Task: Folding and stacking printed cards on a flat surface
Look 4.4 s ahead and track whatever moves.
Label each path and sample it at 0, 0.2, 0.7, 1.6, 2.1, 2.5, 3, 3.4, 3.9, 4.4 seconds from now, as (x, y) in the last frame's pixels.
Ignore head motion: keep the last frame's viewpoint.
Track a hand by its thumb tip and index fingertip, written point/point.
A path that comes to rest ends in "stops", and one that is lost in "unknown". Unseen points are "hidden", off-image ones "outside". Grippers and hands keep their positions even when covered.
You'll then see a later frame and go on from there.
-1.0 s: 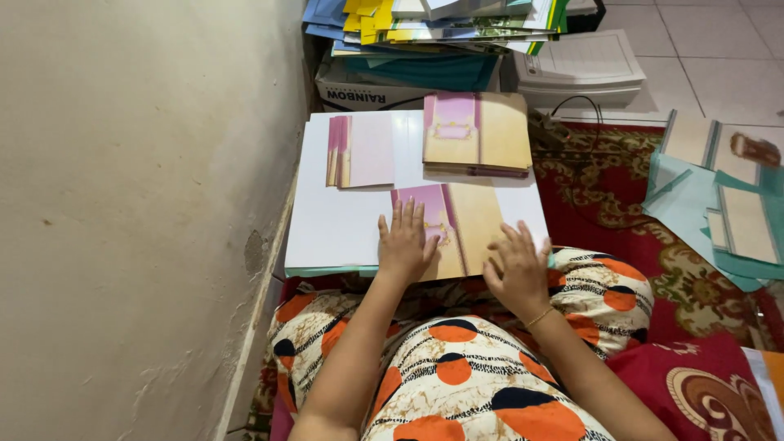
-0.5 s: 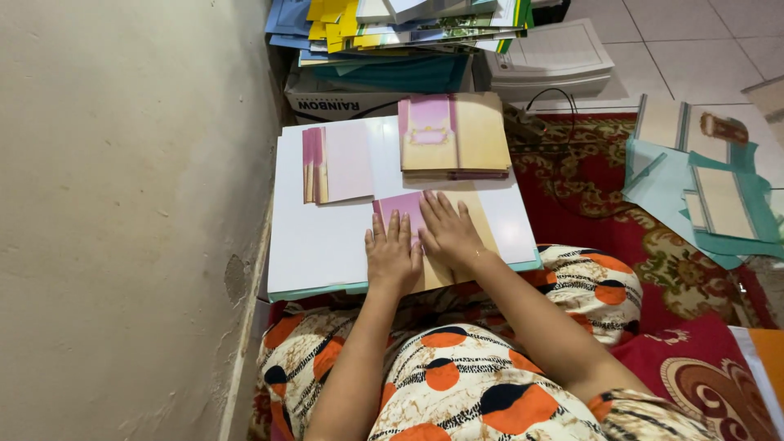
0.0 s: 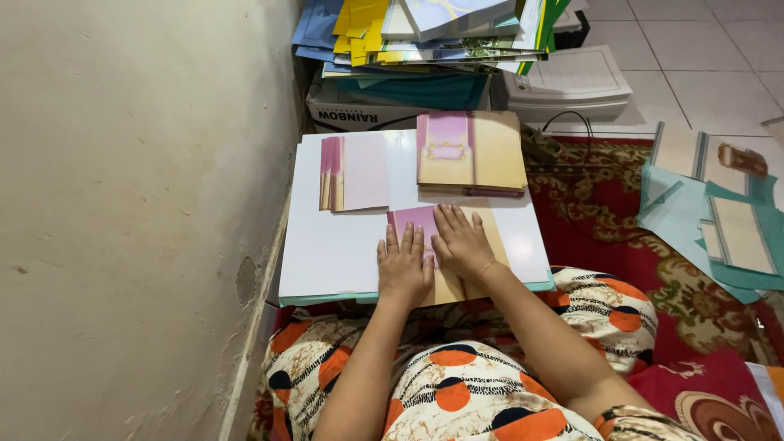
left hand: (433, 259)/(420, 230) (433, 259)/(420, 229) (433, 258)/(420, 230) (434, 258)/(422, 228) (433, 257)/(421, 227) (434, 258)/(422, 228) (434, 256)/(421, 228) (434, 256)/(423, 228) (466, 271)/(458, 237) (471, 303)/(473, 264)
right hand: (431, 239)/(432, 211) (440, 268)/(438, 238) (433, 234)/(437, 206) (433, 232)/(435, 205) (433, 240)/(433, 211) (451, 288)/(448, 256) (440, 264)/(439, 234) (511, 241)/(526, 218) (470, 247)/(469, 221) (473, 246)/(466, 223)

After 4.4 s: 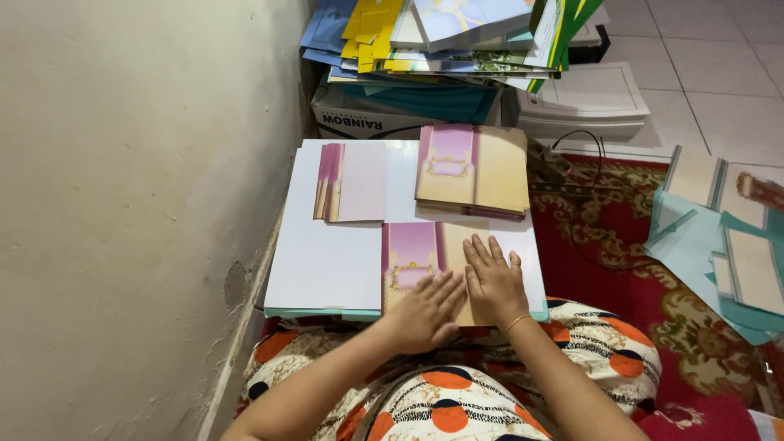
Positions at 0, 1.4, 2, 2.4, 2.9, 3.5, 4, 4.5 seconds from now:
left hand: (460, 329)/(465, 288) (413, 321)/(402, 280) (474, 330)/(470, 286) (463, 265)/(448, 229) (462, 265)/(454, 231) (356, 281)/(328, 256) (424, 288)/(386, 256) (433, 289)/(406, 255)
right hand: (468, 268)/(462, 243) (466, 269)/(464, 244) (467, 270)/(469, 241) (467, 271)/(465, 245) (468, 270)/(465, 243) (494, 264)/(488, 245) (447, 279)/(482, 251) (440, 283)/(461, 251)

